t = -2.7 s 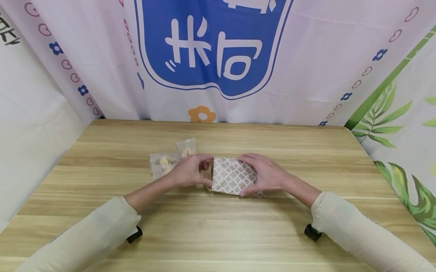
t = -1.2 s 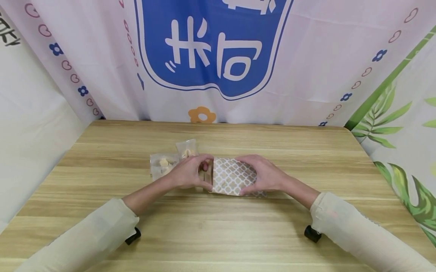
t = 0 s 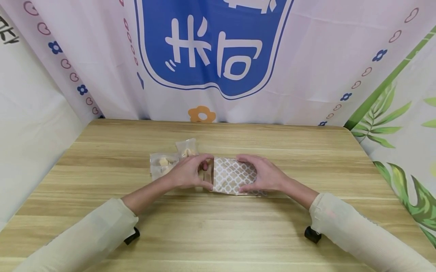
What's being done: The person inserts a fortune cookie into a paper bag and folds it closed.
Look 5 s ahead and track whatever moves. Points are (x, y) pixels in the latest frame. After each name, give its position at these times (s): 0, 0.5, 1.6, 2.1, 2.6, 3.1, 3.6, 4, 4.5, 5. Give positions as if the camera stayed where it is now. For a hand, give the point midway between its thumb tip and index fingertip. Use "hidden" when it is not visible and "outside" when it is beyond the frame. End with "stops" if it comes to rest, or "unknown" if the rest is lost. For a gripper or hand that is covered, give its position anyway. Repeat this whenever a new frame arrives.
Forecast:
left hand: (209, 172) (208, 174) (179, 150) (167, 151) (162, 154) (156, 149) (148, 153) (152, 157) stops

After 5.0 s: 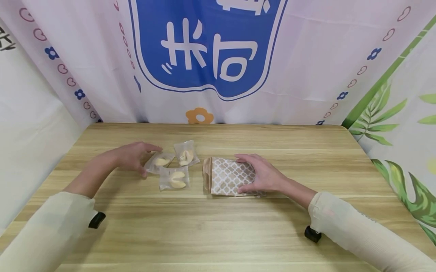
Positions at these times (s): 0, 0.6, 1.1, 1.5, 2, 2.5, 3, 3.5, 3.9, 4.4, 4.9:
wrapped fortune cookie: (159, 162) (157, 161) (155, 157) (151, 154) (154, 150) (163, 151) (173, 153) (180, 155) (185, 159) (191, 163) (195, 165)
left hand: (149, 163) (150, 161) (147, 158) (141, 155) (145, 151) (154, 154) (163, 155) (169, 157) (175, 161) (181, 165) (184, 167)

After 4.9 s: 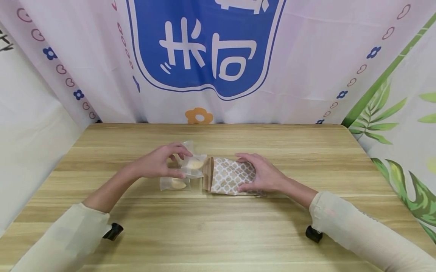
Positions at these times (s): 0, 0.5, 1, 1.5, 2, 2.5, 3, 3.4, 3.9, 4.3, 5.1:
wrapped fortune cookie: (194, 165) (199, 169) (202, 170) (203, 170) (207, 171) (209, 172) stops
left hand: (184, 167) (189, 169) (193, 171) (193, 169) (199, 171) (205, 175) stops

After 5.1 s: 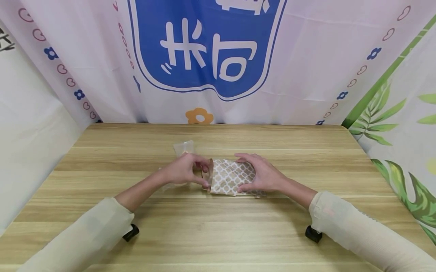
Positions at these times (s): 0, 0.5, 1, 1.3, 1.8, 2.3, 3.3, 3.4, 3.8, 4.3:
left hand: (205, 178) (207, 178) (208, 177) (203, 172) (187, 163) (177, 154) stops

